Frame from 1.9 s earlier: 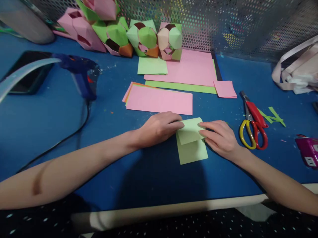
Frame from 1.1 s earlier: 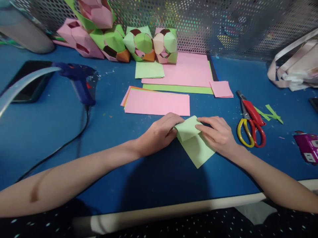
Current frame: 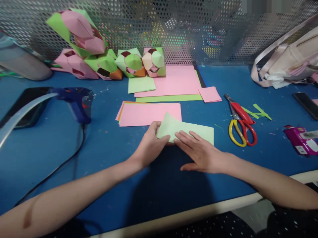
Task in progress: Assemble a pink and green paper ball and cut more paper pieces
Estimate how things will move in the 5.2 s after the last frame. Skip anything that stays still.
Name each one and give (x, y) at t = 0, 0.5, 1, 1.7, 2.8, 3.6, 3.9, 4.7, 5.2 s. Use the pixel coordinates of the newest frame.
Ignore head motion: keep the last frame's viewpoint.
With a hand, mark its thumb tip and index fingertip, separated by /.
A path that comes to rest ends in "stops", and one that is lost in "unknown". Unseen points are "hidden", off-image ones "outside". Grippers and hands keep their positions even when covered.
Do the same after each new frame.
light green paper strip: (186, 130) (192, 142) (197, 147) (201, 160) (202, 163) (202, 164) (202, 164) stops
left hand: (170, 136)/(168, 127) (173, 139)/(174, 129) (166, 131)/(169, 132) (166, 134)/(170, 136) (166, 135)/(169, 137) (165, 136)/(169, 138) (164, 136)/(169, 138) (178, 155)/(182, 147) (176, 149)/(175, 150)
right hand: (182, 169)/(177, 140) (189, 129)/(187, 118) (187, 128)/(184, 127) (191, 144)/(184, 144) (190, 150)/(185, 149) (191, 150)/(185, 149) (191, 151)/(185, 150) (193, 154)/(185, 148) (193, 154)/(186, 148)

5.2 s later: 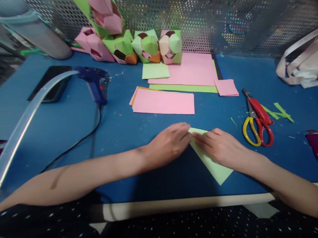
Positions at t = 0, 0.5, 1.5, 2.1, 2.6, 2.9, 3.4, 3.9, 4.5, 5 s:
light green paper strip: (211, 159) (209, 159) (198, 148) (207, 150) (204, 120) (197, 118) (188, 103) (182, 103) (187, 102) (193, 98)
red and yellow scissors: (254, 120) (254, 120) (254, 120) (254, 120) (253, 121) (254, 123) (259, 122) (223, 139) (218, 136) (216, 136)
left hand: (187, 138)/(185, 139) (191, 144)/(192, 143) (191, 143)/(185, 135) (189, 135)/(183, 131) (185, 123)/(180, 123) (180, 124)/(182, 110) (176, 115)/(179, 104) (176, 111)/(173, 94) (180, 115)/(176, 94) (181, 116)/(176, 94)
right hand: (203, 146)/(195, 140) (207, 144)/(201, 139) (196, 152)/(193, 132) (204, 147)/(203, 137) (254, 132)/(253, 123) (257, 136)/(261, 124) (256, 131)/(241, 117) (220, 144)/(214, 140) (211, 145)/(208, 135) (211, 146)/(206, 136)

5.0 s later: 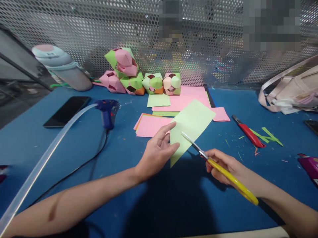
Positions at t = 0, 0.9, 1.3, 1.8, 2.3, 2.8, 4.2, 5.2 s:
light green paper strip: (189, 126) (185, 132) (186, 133) (185, 136) (184, 135) (184, 130) (197, 134) (198, 140)
folded green paper triangle: hidden hidden hidden hidden hidden (180, 154) (180, 144) (199, 121)
red and yellow scissors: (211, 161) (212, 164) (208, 161) (206, 159) (204, 159) (203, 158) (236, 145) (236, 145)
left hand: (180, 143)/(176, 123) (182, 145)/(176, 122) (184, 146)/(177, 122) (184, 149)/(177, 122) (184, 150)/(175, 119) (185, 151)/(175, 120) (180, 143)/(176, 123) (187, 155)/(189, 140)
right hand: (207, 172)/(203, 160) (206, 170)/(203, 162) (203, 168)/(200, 161) (201, 167)/(199, 160) (199, 166)/(196, 156) (199, 168)/(195, 156) (193, 148)/(191, 148) (204, 131)/(202, 121)

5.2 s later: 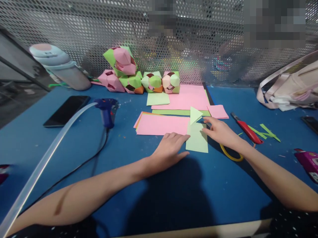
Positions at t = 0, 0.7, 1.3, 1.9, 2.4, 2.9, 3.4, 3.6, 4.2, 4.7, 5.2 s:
light green paper strip: (197, 138) (195, 136) (192, 137) (191, 134) (189, 135) (186, 146) (204, 154) (202, 156) (201, 159) stops
left hand: (187, 152)/(188, 137) (185, 142)/(189, 138) (180, 131)/(182, 123) (177, 129)/(179, 124) (176, 129)/(178, 126) (183, 139)/(182, 140) (184, 138)/(186, 138) (185, 149)/(186, 143) (182, 151)/(184, 149) (181, 152)/(186, 154) (179, 153)/(184, 155)
right hand: (203, 128)/(201, 118) (203, 142)/(199, 133) (203, 131)/(205, 128) (206, 131)/(205, 131) (203, 133)/(202, 130) (199, 140)/(197, 136) (199, 138)/(199, 141) (199, 141)/(195, 140) (205, 151)/(199, 154) (206, 162)/(200, 161) (206, 165)/(202, 164)

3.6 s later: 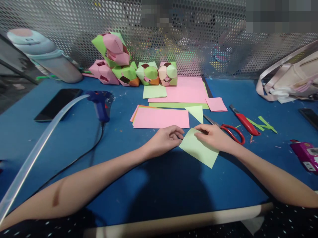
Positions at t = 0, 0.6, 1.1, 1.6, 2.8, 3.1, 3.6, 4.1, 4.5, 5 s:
left hand: (183, 141)/(184, 135) (180, 144)/(182, 141) (179, 144)/(183, 147) (177, 145)/(182, 147) (177, 145)/(182, 149) (177, 145)/(181, 148) (174, 145)/(176, 149) (197, 173)/(200, 156) (199, 171)/(196, 154) (196, 172)/(193, 153)
right hand: (197, 133)/(193, 133) (202, 143)/(197, 146) (204, 154)/(198, 153) (204, 156)/(199, 156) (204, 156)/(199, 156) (204, 157)/(199, 156) (206, 159)/(203, 160) (206, 161)/(201, 159) (206, 159)/(195, 146) (217, 148)/(211, 139)

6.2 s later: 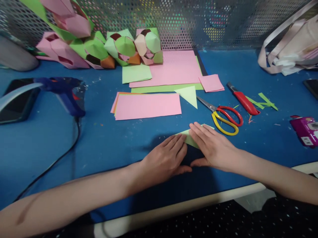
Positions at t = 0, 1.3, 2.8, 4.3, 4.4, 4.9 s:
light green paper strip: (191, 138) (171, 109) (175, 111) (175, 114) (176, 114) (177, 116)
red and yellow scissors: (219, 114) (224, 116) (213, 136) (211, 137) stops
left hand: (193, 170)/(187, 147) (166, 110)/(159, 110) (172, 120)/(165, 100) (173, 122)/(166, 102) stops
right hand: (191, 164)/(190, 132) (231, 125)/(228, 113) (211, 153)/(203, 132) stops

